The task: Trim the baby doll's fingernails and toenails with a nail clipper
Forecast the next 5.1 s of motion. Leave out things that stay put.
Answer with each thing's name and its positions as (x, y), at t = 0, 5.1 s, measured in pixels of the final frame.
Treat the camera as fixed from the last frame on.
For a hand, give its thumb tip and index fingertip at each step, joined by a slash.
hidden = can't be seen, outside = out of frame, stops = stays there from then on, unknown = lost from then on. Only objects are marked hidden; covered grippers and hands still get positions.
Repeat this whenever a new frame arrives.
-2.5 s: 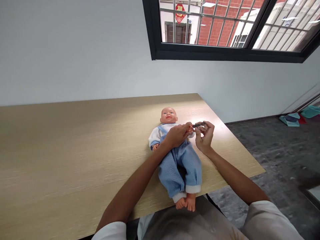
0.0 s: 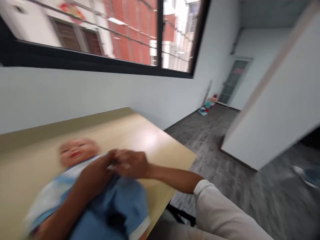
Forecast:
right hand: (114, 169)/(117, 158) (108, 191)/(119, 164)

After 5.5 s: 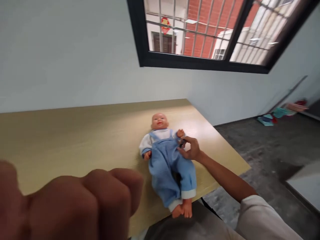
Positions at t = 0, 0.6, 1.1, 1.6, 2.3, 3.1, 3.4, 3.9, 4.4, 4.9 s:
baby doll in blue overalls: (166, 157) (166, 157) (166, 157) (166, 157) (167, 157) (163, 149) stops
metal nail clipper: (182, 143) (182, 145) (182, 144) (183, 139) (173, 147) (175, 160) (176, 167) (177, 177) (175, 176) (175, 181)
right hand: (177, 149)/(181, 139) (178, 149)/(182, 140) (177, 150)/(182, 140) (179, 147)/(183, 136) (174, 153)/(174, 143) unknown

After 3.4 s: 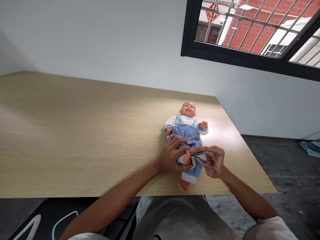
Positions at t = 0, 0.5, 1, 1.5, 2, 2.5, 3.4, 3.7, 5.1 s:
metal nail clipper: (200, 155) (199, 164) (199, 163) (197, 167) (194, 171) (195, 170) (194, 173) (193, 174) hidden
right hand: (204, 164)/(207, 150) (200, 170)/(200, 165) (202, 170)/(206, 160) (200, 173)/(201, 168) (201, 173)/(192, 162) (197, 177)/(199, 170) (198, 175)/(192, 170) (194, 177)/(192, 176) unknown

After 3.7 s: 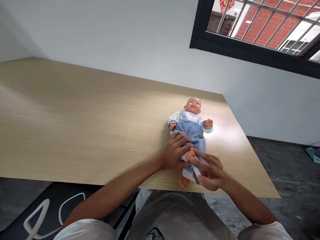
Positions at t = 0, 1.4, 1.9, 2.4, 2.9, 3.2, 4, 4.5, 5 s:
baby doll in blue overalls: (190, 132) hidden hidden (197, 131) (192, 132) (192, 132) (192, 132) (193, 134) (193, 135)
metal nail clipper: (196, 173) hidden hidden (193, 168) (198, 169) (195, 169) (209, 168) (222, 150) (219, 148)

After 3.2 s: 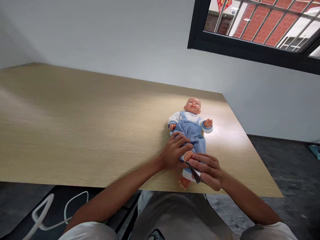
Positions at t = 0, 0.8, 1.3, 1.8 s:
metal nail clipper: (194, 172) (209, 171) (223, 151) (219, 149)
left hand: (194, 163)/(192, 150) (195, 176)/(200, 158) (192, 191)/(202, 163) (197, 184)/(195, 177)
right hand: (201, 175)/(198, 171) (203, 180)/(218, 170) (220, 159)/(227, 148) (215, 156)/(222, 145)

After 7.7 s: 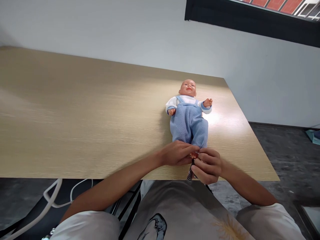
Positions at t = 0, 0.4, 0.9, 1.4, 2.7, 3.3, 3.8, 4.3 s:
metal nail clipper: (191, 171) (188, 174) (184, 172) (199, 148) (187, 142) (186, 146) (190, 148) (191, 153)
left hand: (195, 159)/(198, 154) (195, 160)/(197, 155) (194, 159)/(198, 153) (195, 160)/(198, 148) (195, 159)/(193, 151) (194, 161)/(195, 153) (191, 162)/(195, 156) (193, 165)/(195, 160)
right hand: (191, 171)/(191, 164) (187, 171)/(187, 167) (184, 169)/(183, 163) (195, 156)/(200, 141) (186, 149)/(182, 135) (184, 154)/(178, 138) (191, 149)/(179, 139) (195, 155)/(179, 144)

